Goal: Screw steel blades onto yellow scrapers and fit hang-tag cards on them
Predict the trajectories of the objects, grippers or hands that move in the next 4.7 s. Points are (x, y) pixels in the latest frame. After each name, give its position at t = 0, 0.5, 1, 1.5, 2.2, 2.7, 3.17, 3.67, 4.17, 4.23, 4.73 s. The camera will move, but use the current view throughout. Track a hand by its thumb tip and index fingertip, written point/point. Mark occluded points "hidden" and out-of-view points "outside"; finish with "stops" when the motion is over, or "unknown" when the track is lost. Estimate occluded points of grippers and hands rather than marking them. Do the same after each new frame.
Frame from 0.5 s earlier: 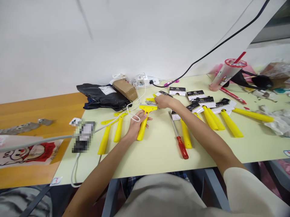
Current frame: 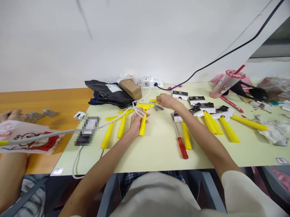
red-handled screwdriver: (180, 141) (180, 141) (180, 141) (180, 141) (180, 141) (180, 141) (180, 141) (180, 140) (187, 110) (186, 101) (169, 85)
left hand: (147, 111)/(144, 110) (150, 113)/(147, 111) (151, 114)/(149, 112) (151, 114)/(149, 111) (152, 115)/(150, 111) (153, 115)/(151, 112) (152, 115)/(149, 112) (150, 114)/(147, 112) stops
right hand: (160, 103)/(158, 102) (151, 104)/(153, 102) (157, 104)/(155, 106) (155, 109)/(154, 109) (157, 112)/(157, 107) (158, 111)/(156, 107) (158, 108)/(158, 105) (178, 152)/(188, 157) (186, 111)/(192, 111) (184, 102)/(189, 102) (172, 81)/(167, 73)

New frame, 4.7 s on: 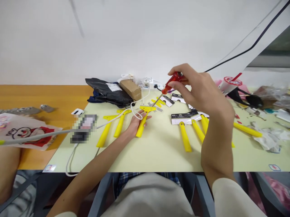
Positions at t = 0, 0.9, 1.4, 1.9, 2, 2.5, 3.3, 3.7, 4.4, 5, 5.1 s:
red-handled screwdriver: (168, 88) (163, 92) (163, 91) (163, 91) (163, 92) (162, 93) (162, 93) (167, 90) (164, 94) (161, 93) (162, 94)
right hand: (171, 84)/(167, 76) (164, 88)/(159, 84) (165, 89)/(158, 86) (165, 88)/(161, 86) (165, 88)/(161, 86) (164, 92)/(158, 88) (162, 99)/(156, 84) (168, 95)/(162, 78) (163, 91)/(162, 85) (159, 93)/(159, 87) (158, 91)/(162, 87)

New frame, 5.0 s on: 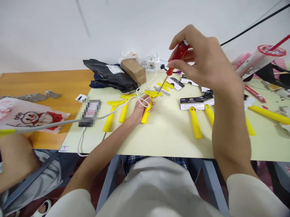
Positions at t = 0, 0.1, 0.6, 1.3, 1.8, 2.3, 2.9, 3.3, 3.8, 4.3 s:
right hand: (170, 65)/(170, 56) (168, 62)/(174, 56) (167, 70)/(166, 57) (168, 70)/(170, 61) (165, 72)/(167, 58) (168, 73)/(168, 58) (167, 71)/(170, 62) (170, 76)/(172, 61) (169, 74)/(176, 62) (170, 72)/(175, 61)

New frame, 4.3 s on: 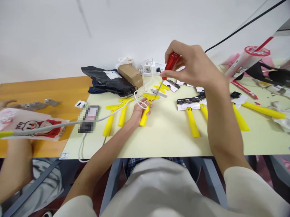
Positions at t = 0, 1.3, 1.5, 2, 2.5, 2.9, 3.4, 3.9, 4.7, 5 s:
yellow scraper: (146, 110) (149, 115) (149, 126) (146, 116) (149, 112) (148, 111) hidden (137, 50) (157, 81) (152, 65)
red-handled screwdriver: (166, 72) hidden (192, 135) (186, 130) (148, 114) stops
black and white hang-tag card: hidden (188, 82) (188, 82) (188, 82) (184, 80) (187, 74) (149, 90) (150, 82) (163, 68) (169, 51)
left hand: (152, 103)/(149, 99) (157, 105)/(155, 97) (158, 106)/(156, 94) (153, 98)/(149, 90) (155, 102)/(155, 101) (156, 99)/(154, 97) (143, 30)/(136, 30) (148, 49)/(135, 29) unknown
right hand: (164, 76)/(168, 66) (193, 114)/(194, 112) (190, 126)/(180, 126) (175, 132)/(174, 122) (182, 82)/(182, 76) (188, 83)/(185, 78) (170, 93)/(166, 102) (162, 80)/(161, 86) (167, 72)/(170, 72) (169, 57)/(174, 55)

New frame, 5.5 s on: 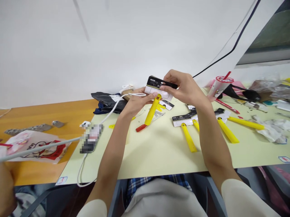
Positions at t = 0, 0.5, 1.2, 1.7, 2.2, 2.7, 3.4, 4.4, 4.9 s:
yellow scraper: (154, 105) (164, 107) (175, 137) stops
red-handled screwdriver: (144, 126) (144, 126) (145, 126) (145, 123) (142, 127) (151, 132) stops
black and white hang-tag card: (160, 88) (167, 89) (170, 122) stops
yellow scraper: (120, 129) (120, 129) (120, 129) (120, 128) (116, 126) (124, 138) (122, 130) (146, 109) (145, 113)
left hand: (158, 94)/(157, 92) (161, 100)/(161, 96) (148, 128)/(148, 128) (127, 128)/(126, 122) (123, 132)/(123, 128) (135, 145)/(135, 144) (139, 134)/(141, 130) (152, 119)/(151, 121) (151, 120)/(149, 122)
right hand: (161, 87)/(164, 85) (167, 89)/(166, 83) (170, 121)/(169, 119) (162, 113)/(163, 113) (140, 132)/(140, 129) (141, 122)/(142, 120) (150, 118)/(149, 120) (158, 109)/(157, 109) (154, 109)/(153, 111)

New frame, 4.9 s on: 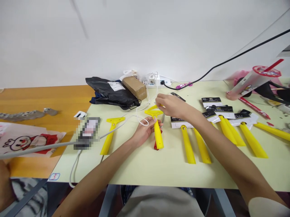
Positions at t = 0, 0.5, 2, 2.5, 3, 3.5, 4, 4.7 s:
yellow scraper: (157, 128) (149, 128) (150, 134) (152, 136) (151, 136) (151, 137) (148, 134) (150, 134)
yellow clamp plate: hidden hidden (167, 103) (153, 113) (151, 115) (154, 117) (150, 115) (152, 116)
left hand: (157, 119)/(154, 121) (154, 116)/(152, 115) (154, 117)/(153, 122) (156, 119)/(156, 118) (157, 120)/(156, 119) (156, 119)/(156, 120) (152, 116)/(150, 119) (153, 116)/(152, 120)
right hand: (162, 105)/(160, 108) (159, 107)/(159, 108) (172, 120)/(171, 111) (156, 118)/(161, 108) (158, 116)/(161, 110) (157, 114)/(162, 108) (168, 111)/(168, 106) (158, 113)/(164, 104)

